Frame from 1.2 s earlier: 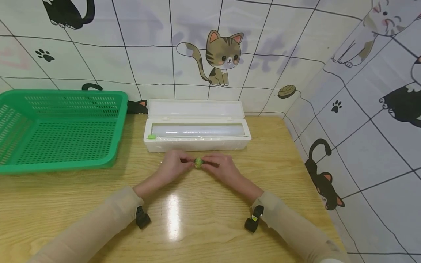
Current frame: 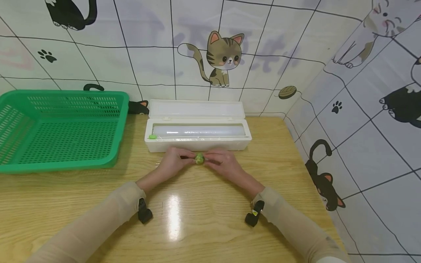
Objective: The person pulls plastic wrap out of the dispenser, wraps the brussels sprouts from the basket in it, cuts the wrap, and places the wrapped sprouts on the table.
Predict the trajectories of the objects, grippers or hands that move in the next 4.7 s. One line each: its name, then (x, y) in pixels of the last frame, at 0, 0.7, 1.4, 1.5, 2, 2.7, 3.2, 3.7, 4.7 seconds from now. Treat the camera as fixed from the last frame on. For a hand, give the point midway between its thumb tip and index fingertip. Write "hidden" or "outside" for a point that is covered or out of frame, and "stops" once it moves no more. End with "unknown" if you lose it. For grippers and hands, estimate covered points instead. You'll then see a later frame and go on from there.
clear plastic wrap sheet: (199, 156) (198, 156) (196, 155) (196, 155) (190, 156) stops
left hand: (199, 160) (198, 161) (195, 158) (192, 157) (164, 149) (155, 137) stops
right hand: (205, 162) (204, 160) (204, 158) (205, 158) (204, 155) (175, 137) (159, 134) (152, 139) (152, 139)

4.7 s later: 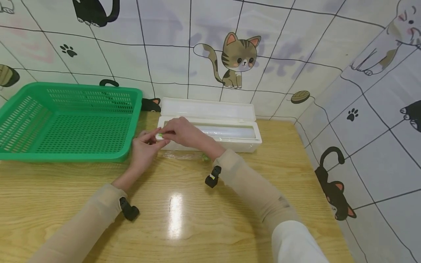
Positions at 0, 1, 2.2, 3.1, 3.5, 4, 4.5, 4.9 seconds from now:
green slide cutter: (162, 134) hidden (186, 134) (213, 136) (230, 136) (251, 138) (258, 138) hidden
right hand: (163, 136) (167, 137) (188, 137) (216, 138) (234, 139) (254, 139) (263, 139) (259, 138)

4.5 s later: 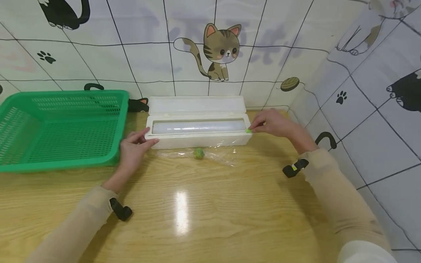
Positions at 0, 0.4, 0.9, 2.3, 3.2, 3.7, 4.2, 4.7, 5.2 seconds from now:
left hand: (156, 133) (158, 135) (161, 136) (159, 141) (158, 141) (161, 139) (159, 143) (156, 150) (156, 155)
right hand: (253, 131) (248, 130) (242, 135) (242, 133) (242, 136) (242, 138) (244, 141) (243, 158) (239, 173)

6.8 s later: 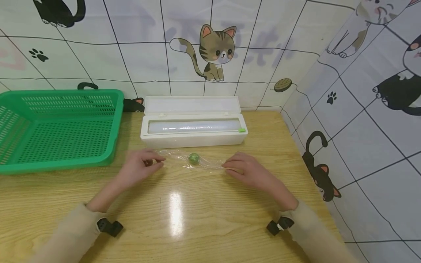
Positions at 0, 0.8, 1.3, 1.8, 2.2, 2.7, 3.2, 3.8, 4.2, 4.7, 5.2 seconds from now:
green brussels sprout: (194, 159) (195, 157) (194, 153) (194, 152) (195, 156) (193, 169) (194, 172) (192, 167) (194, 170) (195, 181) (198, 189)
clear plastic wrap sheet: (193, 159) (194, 159) (194, 153) (194, 152) (195, 156) (193, 169) (192, 172) (190, 167) (193, 170) (194, 181) (197, 187)
left hand: (166, 164) (193, 159) (194, 155) (194, 155) (194, 159) (192, 173) (192, 174) (190, 171) (191, 173) (191, 184) (195, 187)
right hand: (227, 171) (202, 163) (200, 156) (201, 154) (201, 157) (202, 171) (203, 173) (198, 168) (202, 170) (204, 185) (208, 195)

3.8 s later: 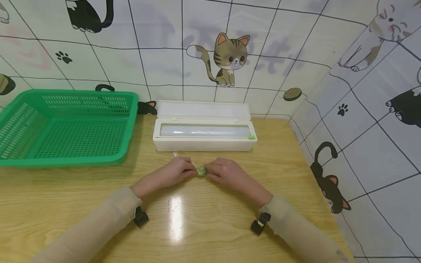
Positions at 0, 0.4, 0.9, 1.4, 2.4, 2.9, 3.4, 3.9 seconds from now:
green brussels sprout: (202, 171) (204, 174) (204, 184) (207, 193) (200, 191) stops
clear plastic wrap sheet: (200, 170) (202, 174) (203, 184) (206, 191) (197, 180) (204, 180) (205, 183) (204, 190)
left hand: (199, 174) (201, 177) (201, 187) (204, 190) (196, 186) (205, 185) stops
right hand: (207, 172) (211, 174) (213, 189) (216, 199) (204, 202) (206, 202) (205, 200) (208, 199)

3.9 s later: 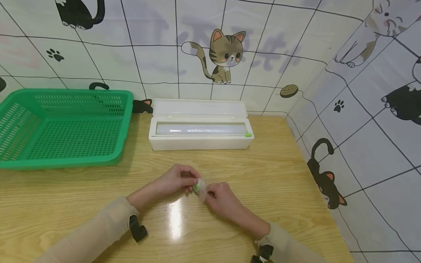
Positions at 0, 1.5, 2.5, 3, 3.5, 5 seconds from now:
clear plastic wrap sheet: (201, 188) (202, 190) (203, 193) (205, 198) (203, 195) (203, 184)
right hand: (205, 198) (202, 191) (207, 192) (204, 196) (203, 195) (205, 189)

